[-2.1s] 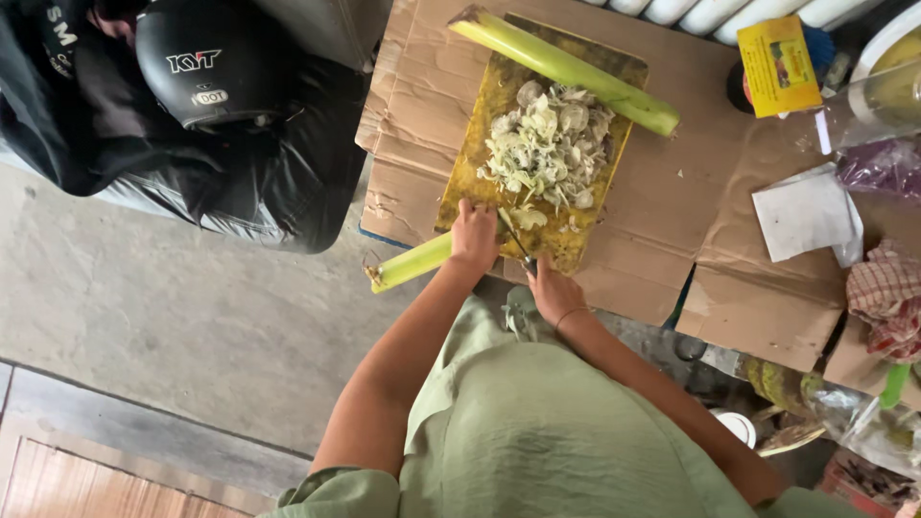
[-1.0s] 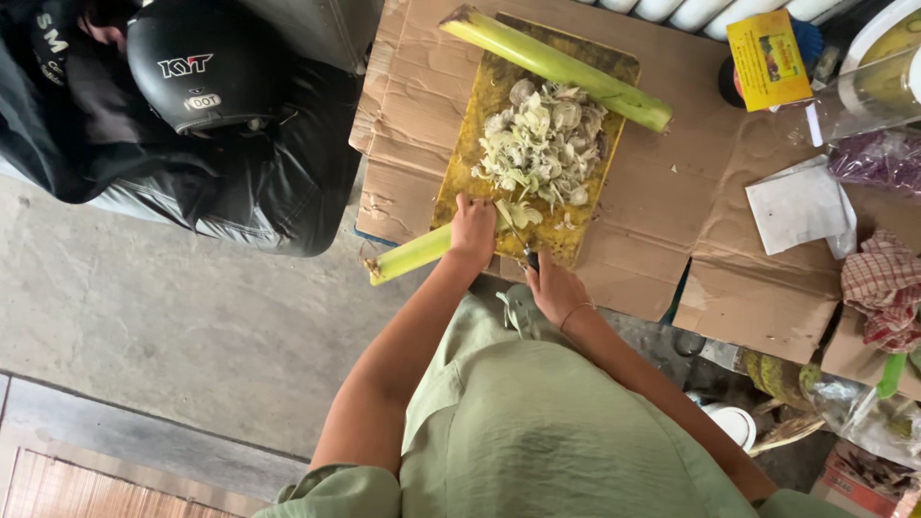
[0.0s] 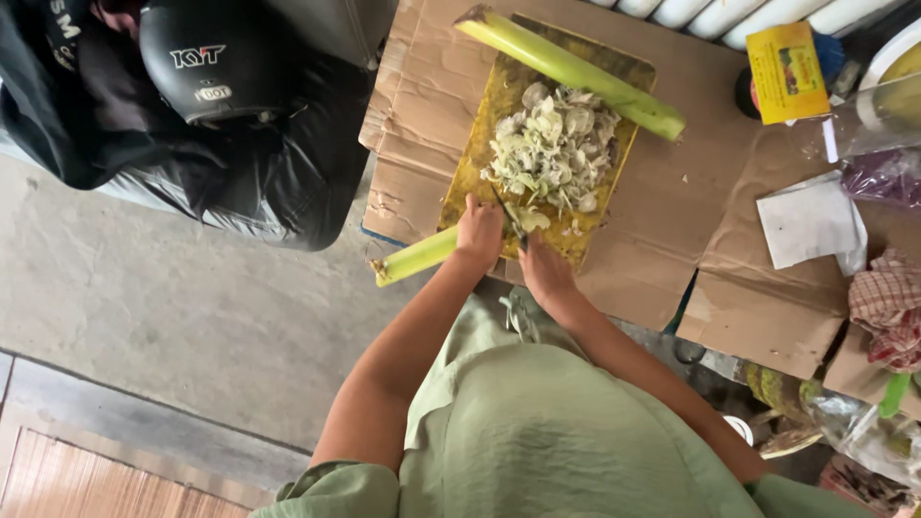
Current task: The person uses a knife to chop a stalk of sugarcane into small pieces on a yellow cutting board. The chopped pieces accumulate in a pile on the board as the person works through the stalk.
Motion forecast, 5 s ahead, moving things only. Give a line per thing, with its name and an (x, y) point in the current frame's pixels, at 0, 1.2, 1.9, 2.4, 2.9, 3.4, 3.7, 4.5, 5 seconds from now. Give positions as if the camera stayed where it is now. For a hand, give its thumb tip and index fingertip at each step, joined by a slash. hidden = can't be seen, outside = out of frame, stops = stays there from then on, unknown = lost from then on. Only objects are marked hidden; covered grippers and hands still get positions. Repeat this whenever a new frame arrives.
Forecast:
black-handled knife: (512, 220) (539, 242) (522, 245) (507, 222) (513, 228) (526, 241) (536, 238) (521, 243) (523, 242)
right hand: (519, 252)/(537, 231) (549, 272)/(561, 264) (528, 274)/(544, 255) (517, 249)/(525, 242) (524, 257)/(538, 239) (534, 269)/(547, 254) (541, 254)/(542, 264) (528, 267)/(542, 262) (529, 269)/(544, 256)

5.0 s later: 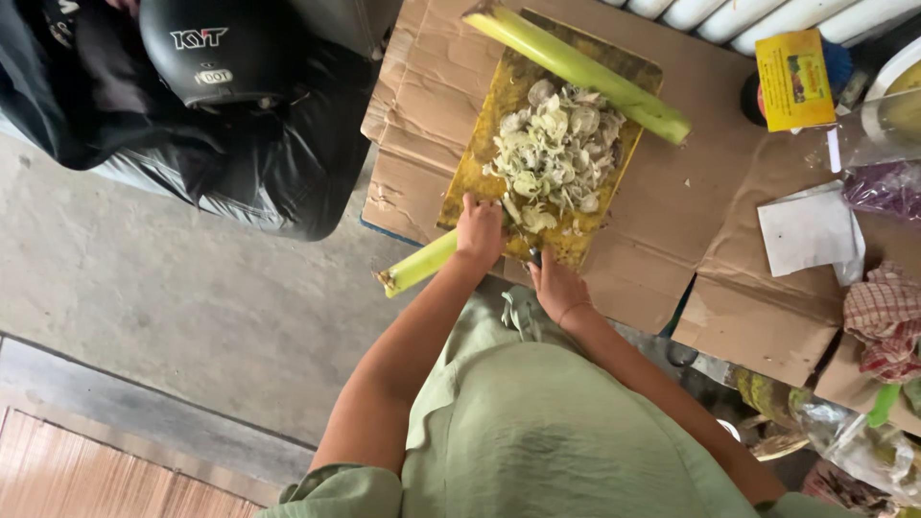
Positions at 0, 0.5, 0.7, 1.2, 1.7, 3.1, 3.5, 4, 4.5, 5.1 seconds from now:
black-handled knife: (525, 240) (522, 231) (511, 210) (514, 209) (534, 215) (530, 231) (530, 233) (536, 229) stops
shorter green stalk: (440, 252) (438, 248) (441, 250) (440, 249) (439, 245) (436, 233) (436, 232) (442, 226) stops
left hand: (504, 235)/(496, 219) (500, 235)/(495, 215) (502, 227)/(496, 210) (498, 229)/(496, 212) (492, 224)/(495, 203) (489, 220)/(498, 204) (489, 227)/(497, 189) (491, 214)/(496, 189) (503, 220)/(499, 194) (492, 209)/(494, 200)
right hand: (531, 267)/(545, 255) (527, 255)/(541, 242) (517, 235)/(531, 225) (523, 237)/(537, 234) (537, 237)/(548, 239) (536, 255)/(548, 245) (537, 257)/(550, 246) (543, 254)/(556, 246) (544, 247)/(557, 237) (543, 247)/(555, 236)

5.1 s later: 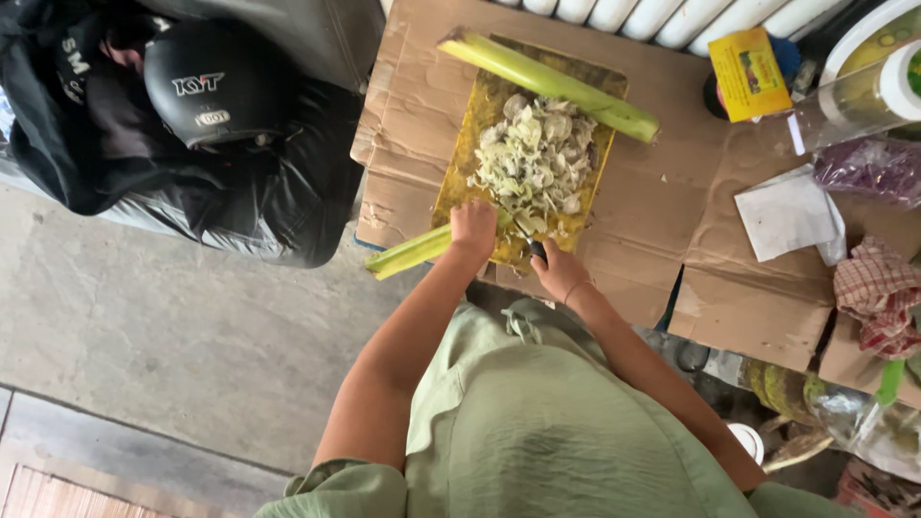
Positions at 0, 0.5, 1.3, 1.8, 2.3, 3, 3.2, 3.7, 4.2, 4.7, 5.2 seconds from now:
black-handled knife: (525, 235) (520, 243) (515, 241) (515, 242) (508, 234) (512, 227) (512, 238) (500, 215) (513, 243) stops
shorter green stalk: (435, 243) (434, 253) stops
right hand: (534, 257)/(544, 246) (527, 266)/(538, 256) (520, 265)/(530, 255) (521, 267)/(532, 250) (512, 250)/(523, 246) (523, 253)/(534, 248) (522, 265)/(534, 254) (509, 240)/(519, 234) (519, 269)/(533, 262) (517, 260)/(530, 252) (525, 264)/(535, 245)

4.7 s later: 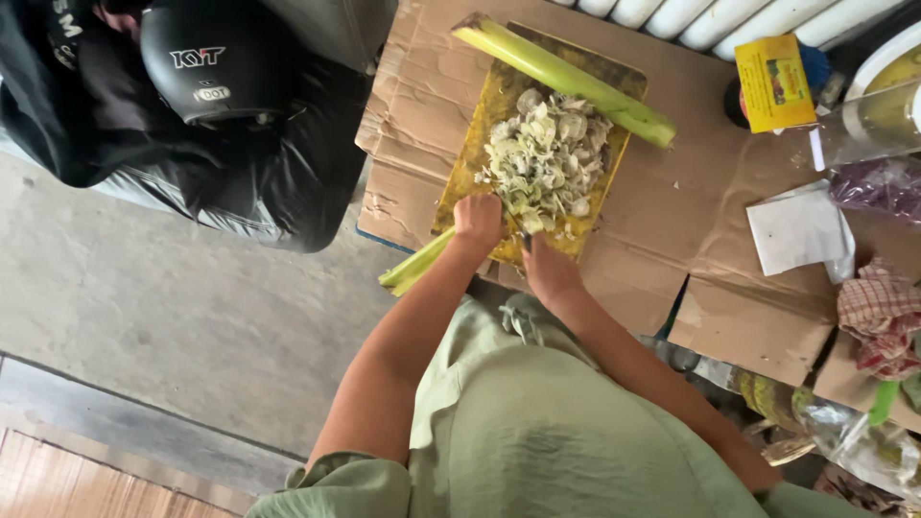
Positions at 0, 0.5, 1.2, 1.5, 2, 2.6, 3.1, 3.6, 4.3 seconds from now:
black-handled knife: (520, 227) (522, 227) (515, 209) (519, 212) (519, 233) (516, 220) (535, 221) (530, 228) (516, 220)
right hand: (523, 251)/(537, 243) (531, 255)/(542, 236) (523, 237)/(536, 219) (528, 241)/(541, 234) (524, 260)/(538, 254) (523, 247)/(536, 236) (543, 253)/(555, 243) (540, 254)/(553, 249) (523, 246)/(538, 236)

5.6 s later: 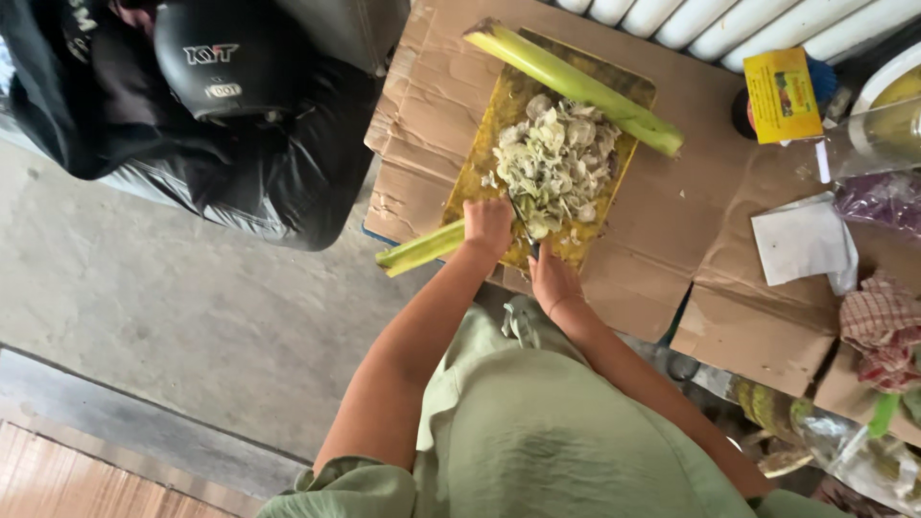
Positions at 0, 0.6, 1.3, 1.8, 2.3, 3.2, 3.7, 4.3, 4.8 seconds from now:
black-handled knife: (525, 230) (528, 213) (546, 236) (548, 218) (529, 237) (511, 220) (512, 217) (533, 250) (536, 234)
left hand: (501, 226)/(502, 211) (508, 225)/(501, 207) (489, 215)/(478, 192) (510, 229)/(503, 211) (498, 227)/(496, 213) (505, 235)/(498, 221) (507, 235)/(500, 220) stops
right hand: (531, 259)/(545, 245) (538, 241)/(549, 236) (564, 254)/(566, 240) (560, 240)/(571, 227) (536, 261)/(548, 253) (514, 236)/(525, 236) (518, 241)/(525, 242) (537, 274)/(551, 270) (543, 262)/(549, 265)

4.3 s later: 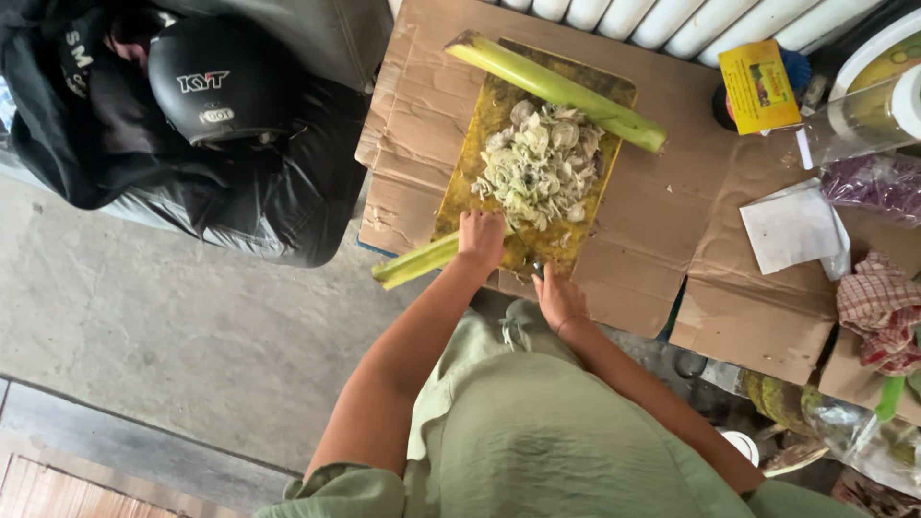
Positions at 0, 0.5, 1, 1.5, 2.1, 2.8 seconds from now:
left hand: (498, 247)/(496, 222) (496, 238)/(497, 221) (502, 240)/(505, 216) (501, 241)/(506, 224) (509, 247)/(509, 235) (511, 243)/(514, 232)
right hand: (534, 277)/(548, 273) (538, 265)/(545, 267) (534, 278)/(548, 278) (534, 280)/(546, 279) (525, 257)/(536, 253) (533, 274)/(545, 270)

